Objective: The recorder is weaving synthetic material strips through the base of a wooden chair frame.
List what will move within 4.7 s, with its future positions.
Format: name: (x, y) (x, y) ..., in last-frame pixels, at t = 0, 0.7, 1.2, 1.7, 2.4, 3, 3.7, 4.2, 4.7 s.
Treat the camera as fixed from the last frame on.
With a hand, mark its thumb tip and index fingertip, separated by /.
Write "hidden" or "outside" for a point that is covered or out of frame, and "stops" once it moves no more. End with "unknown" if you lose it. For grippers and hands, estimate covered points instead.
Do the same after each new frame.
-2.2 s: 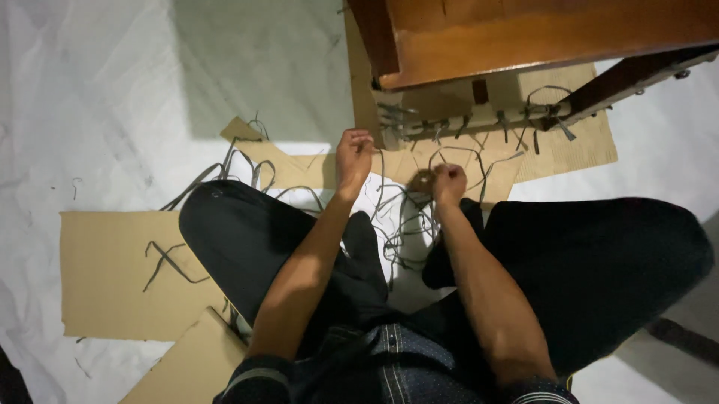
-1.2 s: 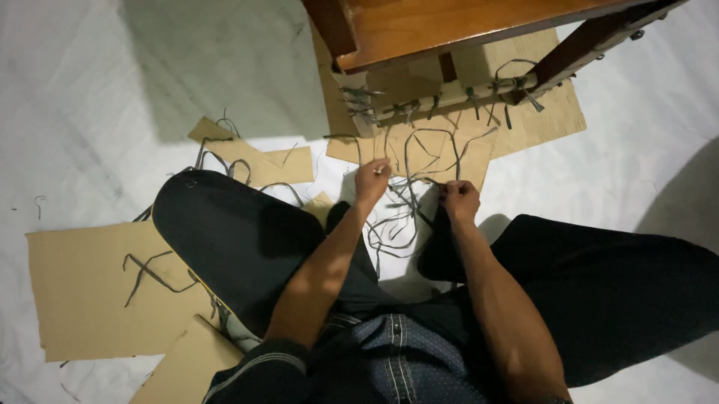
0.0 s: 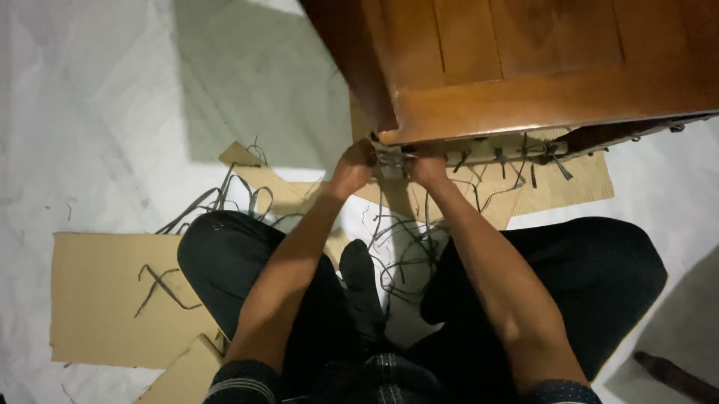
long dark plastic strip: (393, 168) (383, 178) (381, 177) (385, 179) (388, 177) (392, 175) (393, 168) stops
left hand: (373, 153)/(375, 143) (366, 172)/(369, 173) (368, 181)/(376, 182) (382, 183)/(384, 186) (379, 170)/(383, 167) (388, 165)/(385, 171) (371, 155)/(366, 154) (365, 158)/(363, 148) (373, 156)/(373, 155)
right hand: (404, 158)/(414, 155) (394, 181)/(396, 180) (390, 180)/(391, 177) (387, 177)/(383, 173) (388, 176)/(390, 175) (395, 176)/(393, 173) (419, 166)/(417, 171) (403, 177)/(416, 161) (402, 164)/(398, 167)

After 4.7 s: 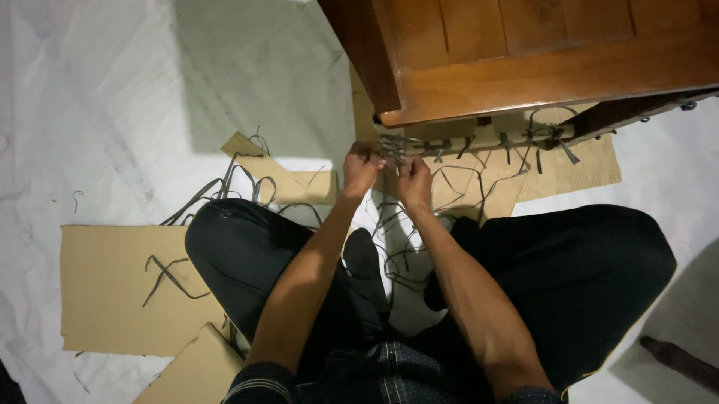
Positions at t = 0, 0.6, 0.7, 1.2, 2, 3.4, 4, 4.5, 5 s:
long dark plastic strip: (391, 166) (384, 180) (383, 180) (390, 174) (386, 181) (394, 172) (398, 220) (416, 218) (425, 205)
left hand: (376, 154)/(376, 153) (385, 160)/(381, 168) (384, 161)/(383, 165) (386, 164)/(387, 164) (383, 162)/(381, 165) (389, 163)/(382, 165) (376, 158)/(371, 157) (418, 220)/(420, 214) (422, 199)/(421, 187)
right hand: (405, 162)/(402, 164) (388, 172)/(383, 170) (386, 173)/(381, 171) (395, 165)/(393, 168) (389, 170)/(387, 175) (398, 163)/(395, 166) (434, 182)/(431, 184) (476, 194)/(474, 195) (490, 197)/(487, 195)

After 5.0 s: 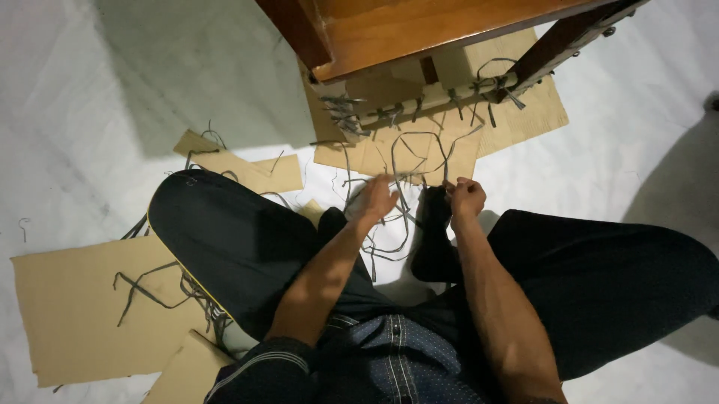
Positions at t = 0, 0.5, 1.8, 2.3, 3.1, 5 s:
long dark plastic strip: (400, 196) (399, 183) (366, 194) (374, 241) (359, 179) (360, 187)
left hand: (396, 191)/(393, 180) (391, 170)/(395, 170) (343, 178)/(343, 178) (339, 182)/(340, 185) (355, 171)/(348, 173) (352, 191)/(344, 188)
right hand: (460, 180)/(457, 178) (431, 171)/(436, 145) (386, 183)/(385, 183) (388, 175)/(385, 179) (378, 177)/(377, 181) (377, 187)/(370, 179)

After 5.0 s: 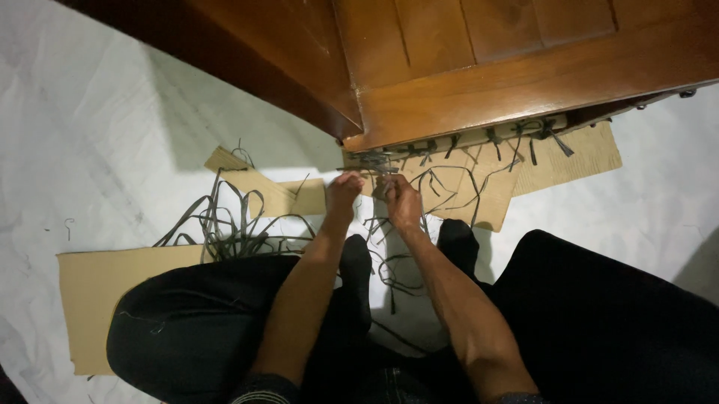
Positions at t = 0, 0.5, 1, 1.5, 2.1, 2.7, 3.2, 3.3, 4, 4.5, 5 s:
left hand: (368, 182)/(359, 179) (369, 179)/(367, 180) (374, 190)/(376, 192) (377, 191)/(377, 192) (376, 185)/(374, 181) (371, 181)/(370, 184) (380, 180)/(377, 186) (382, 181)/(380, 187) (370, 175)/(375, 177) (370, 176)/(366, 177) (357, 166)/(355, 174)
right hand: (393, 190)/(385, 181) (383, 183)/(385, 182) (382, 185)/(386, 189) (383, 191)/(379, 183) (378, 185)/(383, 189) (386, 182)/(391, 186) (381, 183)/(388, 186) (381, 184)/(387, 187) (383, 183)/(383, 183) (382, 184)/(380, 185) (397, 181)/(391, 181)

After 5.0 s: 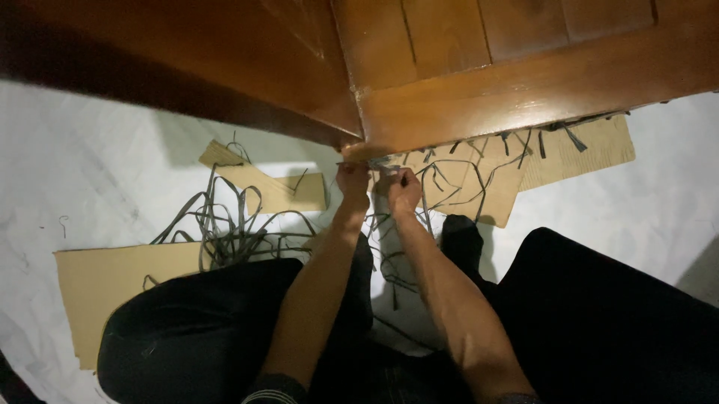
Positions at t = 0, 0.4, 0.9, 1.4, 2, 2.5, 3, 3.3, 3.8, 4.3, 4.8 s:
long dark plastic strip: (380, 172) (379, 176) (380, 173) (377, 178) (377, 180) (374, 188) (375, 191) (378, 191) (377, 192) (379, 186) (381, 185)
left hand: (357, 157)/(355, 165) (364, 171)/(359, 170) (350, 164)/(352, 167) (368, 171)/(362, 166) (367, 174)/(370, 181) (373, 178)/(368, 182) (376, 176)/(375, 180) stops
right hand: (399, 172)/(393, 172) (401, 179)/(396, 176) (391, 180)/(393, 172) (388, 183)/(386, 180) (386, 181)/(383, 183) (378, 184)/(374, 185) (379, 185)/(376, 184) (382, 181)/(380, 182) (380, 184)/(379, 185) (382, 180)/(382, 184) (385, 178)/(384, 181)

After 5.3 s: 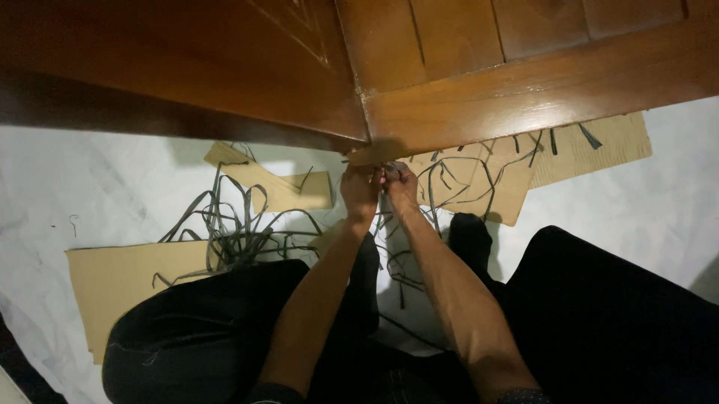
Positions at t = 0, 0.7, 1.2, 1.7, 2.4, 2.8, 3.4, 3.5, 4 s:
long dark plastic strip: (383, 177) (383, 174) (380, 182) (391, 197) (400, 191) (401, 198) (405, 196) (394, 208) (400, 209)
left hand: (379, 171)/(377, 175) (379, 173)/(376, 178) (369, 164)/(371, 169) (371, 184)/(368, 179) (387, 185)/(385, 179) (378, 167)/(381, 169) (360, 164)/(360, 165) (370, 177)/(370, 180) (387, 207)/(388, 206)
right hand: (385, 169)/(383, 170) (385, 171)/(383, 171) (402, 169)/(396, 171) (410, 188)/(416, 184) (415, 198)/(421, 190) (358, 222)/(364, 213) (376, 215)/(380, 211) (389, 197)/(392, 200) (401, 184)/(404, 177)

